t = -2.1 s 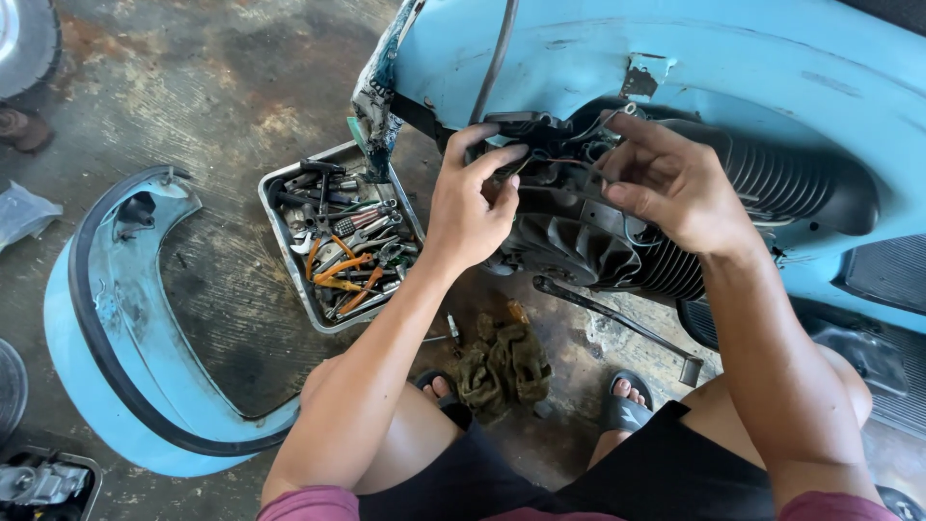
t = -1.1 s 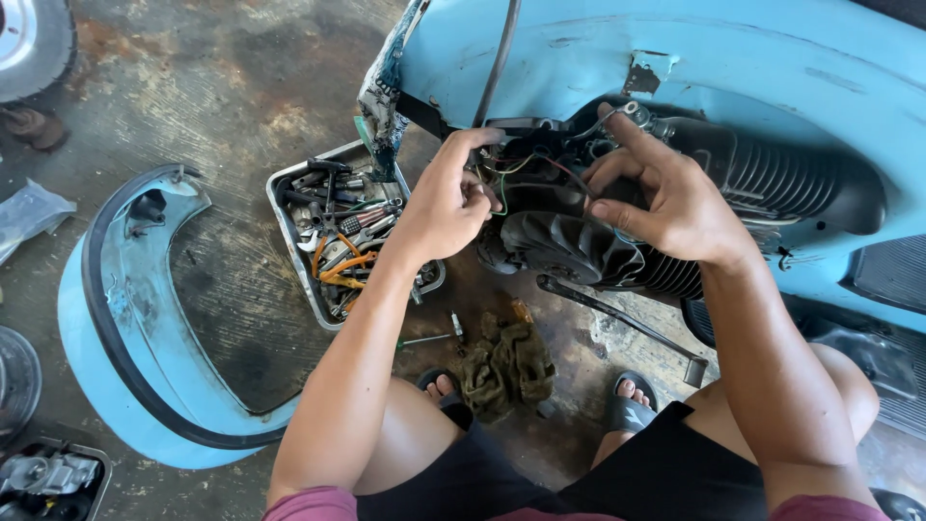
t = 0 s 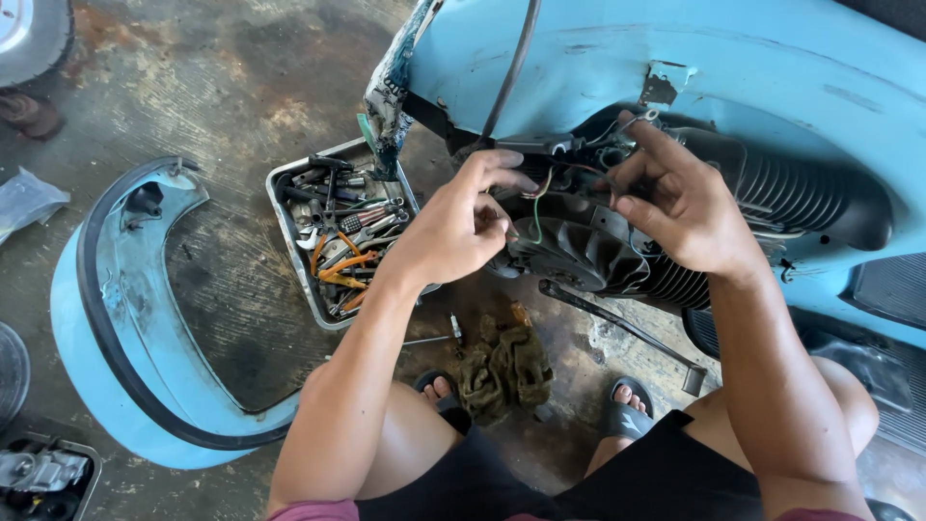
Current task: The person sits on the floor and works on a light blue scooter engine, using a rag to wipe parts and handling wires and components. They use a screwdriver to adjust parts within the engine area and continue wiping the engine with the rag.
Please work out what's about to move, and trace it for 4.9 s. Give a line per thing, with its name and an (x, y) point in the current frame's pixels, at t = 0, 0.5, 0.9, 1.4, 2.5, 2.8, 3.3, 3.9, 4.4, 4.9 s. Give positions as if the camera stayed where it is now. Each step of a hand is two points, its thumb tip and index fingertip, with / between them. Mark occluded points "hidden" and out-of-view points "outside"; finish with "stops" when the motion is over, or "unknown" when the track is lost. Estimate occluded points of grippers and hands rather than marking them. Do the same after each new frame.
bundle of green, yellow and red wires: (538, 197) (548, 200) (537, 196) (542, 191) (537, 191) (538, 193) (532, 193) (532, 195) (530, 167) (529, 168)
left hand: (496, 226)/(516, 159) (519, 215)/(516, 164) (509, 203)/(520, 145) (521, 229)/(514, 142) (519, 213)/(509, 188) (521, 220)/(511, 186) (518, 208)/(511, 192) (540, 241)/(519, 194) (524, 175)/(517, 188) (522, 187)/(518, 162)
right hand: (626, 208)/(629, 124) (617, 217)/(623, 134) (600, 223)/(616, 136) (594, 241)/(625, 119) (609, 227)/(632, 115) (605, 221)/(628, 116) (613, 219)/(631, 117) (622, 209)/(632, 117) stops

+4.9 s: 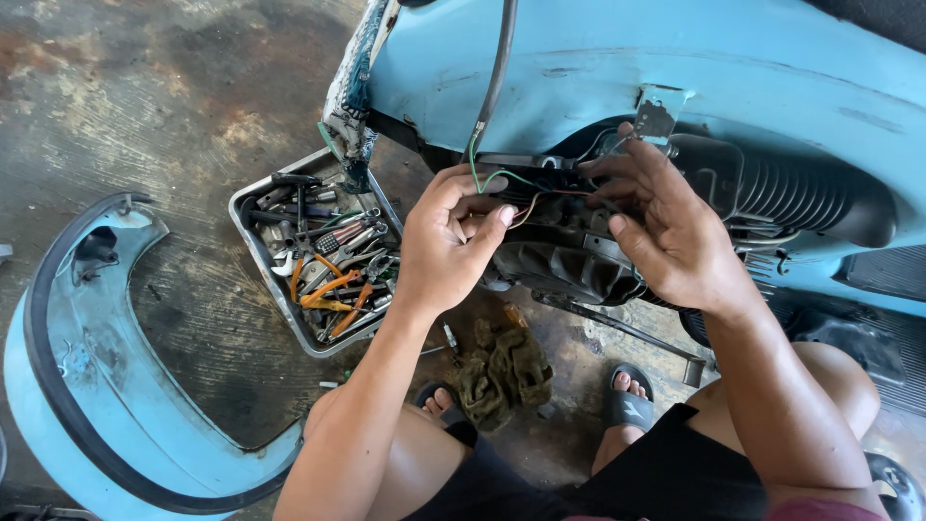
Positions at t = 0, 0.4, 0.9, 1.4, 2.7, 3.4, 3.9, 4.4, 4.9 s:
left hand: (508, 215)/(500, 187) (504, 218)/(500, 185) (503, 219)/(498, 181) (501, 219)/(492, 181) (485, 205)/(482, 181) (480, 200)/(479, 182) (490, 209)/(486, 194) (484, 202)/(480, 187) (482, 199)/(478, 184)
right hand: (618, 226)/(621, 138) (617, 229)/(623, 141) (620, 227)/(628, 137) (623, 216)/(625, 139) (674, 261)/(697, 239) (692, 235)/(707, 228) (700, 214)/(719, 235) (690, 226)/(703, 239) (679, 228)/(705, 231)

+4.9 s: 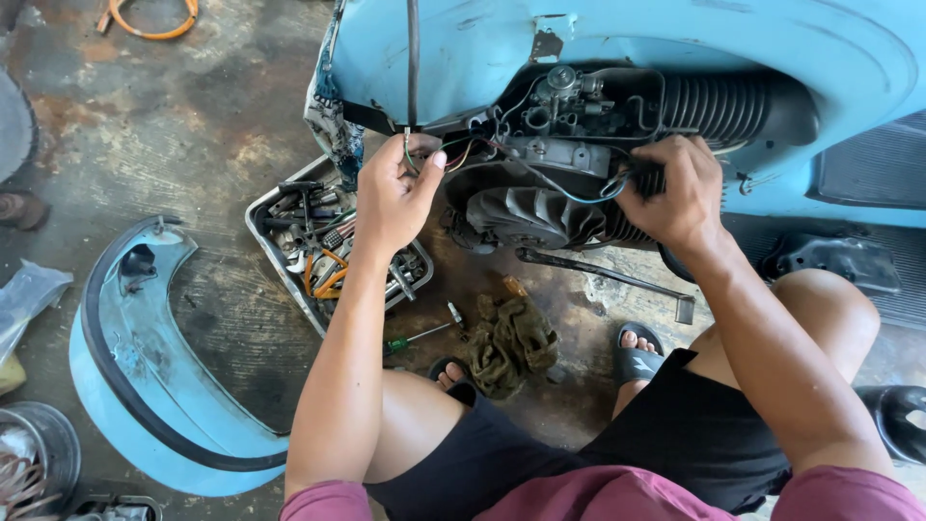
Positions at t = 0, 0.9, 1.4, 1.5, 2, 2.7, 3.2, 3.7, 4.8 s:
left hand: (439, 157)/(436, 148) (450, 169)/(434, 144) (447, 172)/(435, 150) (445, 170)/(436, 151) (411, 152)/(427, 144) (442, 188)/(429, 159) (437, 181)/(425, 158) (434, 181)/(432, 163) (478, 187)/(469, 136)
right hand: (625, 161)/(643, 156) (608, 192)/(620, 145) (564, 216)/(584, 152) (562, 216)/(581, 151) (574, 217)/(588, 160) (593, 216)/(603, 170) (592, 216)/(598, 172) (586, 214)/(588, 173) (585, 214)/(590, 170)

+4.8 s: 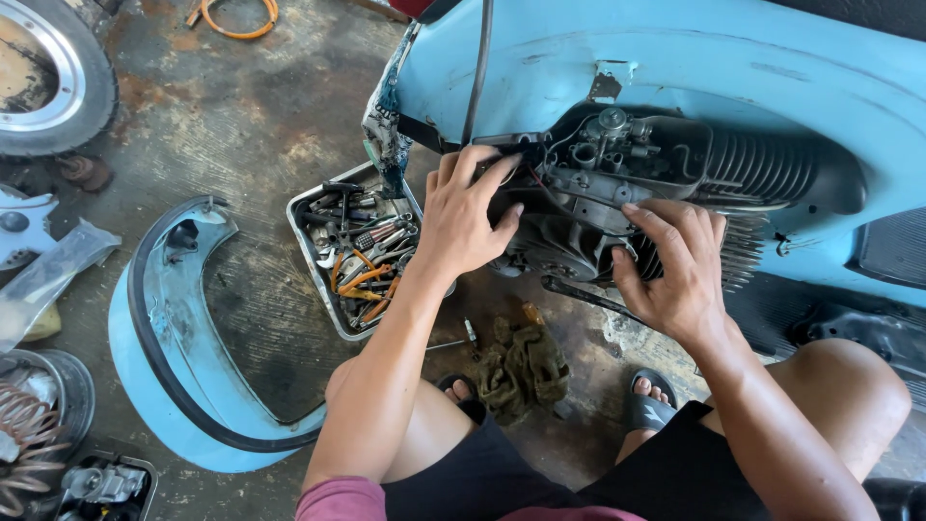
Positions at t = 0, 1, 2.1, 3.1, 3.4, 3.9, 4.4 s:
olive green rag: (521, 369) (521, 369) (521, 369) (521, 369) (521, 369) (504, 371) (489, 352)
bundle of green, yellow and red wires: (514, 168) (496, 176) (479, 187) stops
left hand: (515, 209)/(514, 160) (515, 189)/(491, 153) (444, 209)/(508, 247) (352, 226)/(396, 225) (366, 173)/(376, 184) (386, 197)/(389, 202) (453, 249)/(443, 268)
right hand: (615, 246)/(625, 206) (613, 253)/(626, 212) (543, 367)/(522, 300) (529, 342)/(518, 314) (516, 376)/(517, 355) (532, 369)/(533, 365) (509, 298)/(495, 301)

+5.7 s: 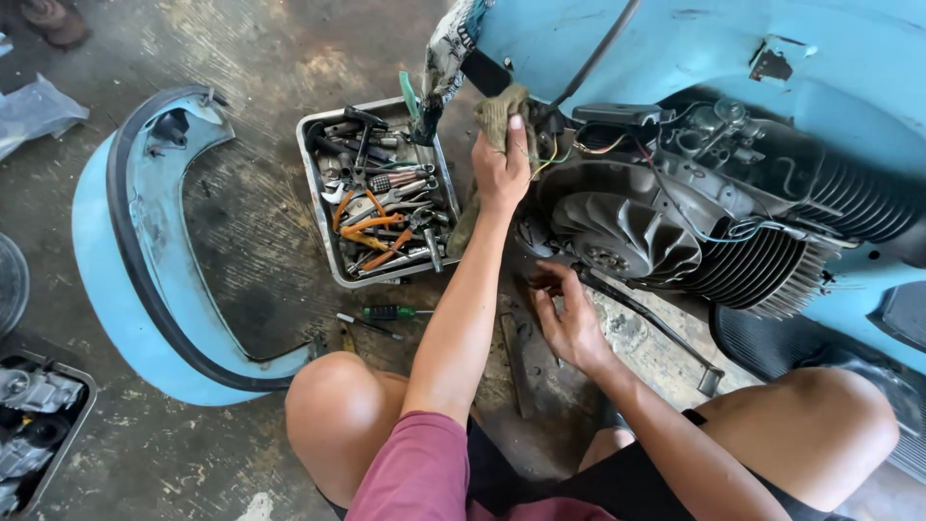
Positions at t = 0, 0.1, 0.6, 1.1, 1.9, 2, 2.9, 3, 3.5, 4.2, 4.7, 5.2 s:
olive green rag: (501, 127) (500, 125) (476, 121) (519, 101) (467, 159) (492, 146) (525, 131) (511, 135) (519, 141) (535, 140) (507, 155) (528, 124)
left hand: (520, 123)/(513, 112) (527, 125)/(517, 112) (487, 104)/(492, 108) (530, 114)/(516, 110) (407, 155)/(425, 140) (461, 126)/(467, 130) (478, 132)/(500, 123) (476, 119)/(474, 123) (527, 143)/(491, 124) (521, 128)/(503, 116) (459, 126)/(460, 128) (510, 125)/(488, 122)
right hand: (542, 293)/(540, 261) (542, 295)/(538, 263) (544, 305)/(539, 275) (559, 321)/(557, 290) (559, 319)/(558, 290) (558, 318)/(557, 288) (558, 318)/(556, 291) (561, 318)/(558, 290) (566, 314)/(565, 282) (566, 312)/(565, 279) (573, 312)/(573, 278) (574, 315)/(574, 279)

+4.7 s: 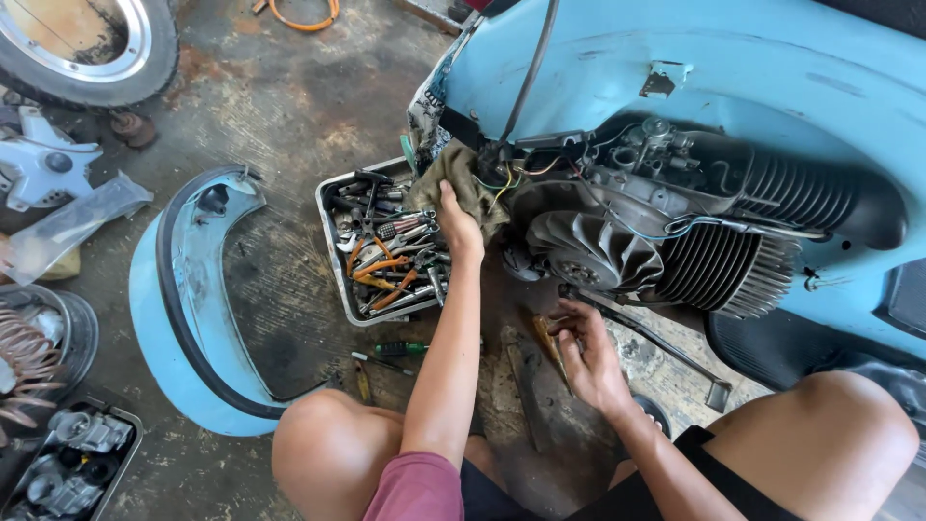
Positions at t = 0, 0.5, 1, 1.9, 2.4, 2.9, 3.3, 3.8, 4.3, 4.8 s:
olive green rag: (457, 181) (466, 158) (445, 175) (488, 176) (490, 173) (494, 184) (492, 188) (495, 190) (506, 174) (517, 167)
left hand: (448, 173)/(456, 177) (493, 170)/(479, 171) (449, 169)/(418, 177) (482, 176)/(483, 169) (479, 201)/(488, 159) (473, 196)/(479, 153) (462, 191)/(484, 151) (484, 201)/(479, 159) (485, 184)/(476, 152) (494, 179)/(488, 148)
right hand: (565, 333)/(561, 300) (567, 335)/(563, 301) (567, 334)/(564, 300) (562, 332)/(564, 303) (558, 331)/(556, 298) (560, 332)/(559, 298) (562, 333)/(557, 301) (550, 339)/(544, 306) (548, 340)/(541, 308) (539, 342)/(529, 310)

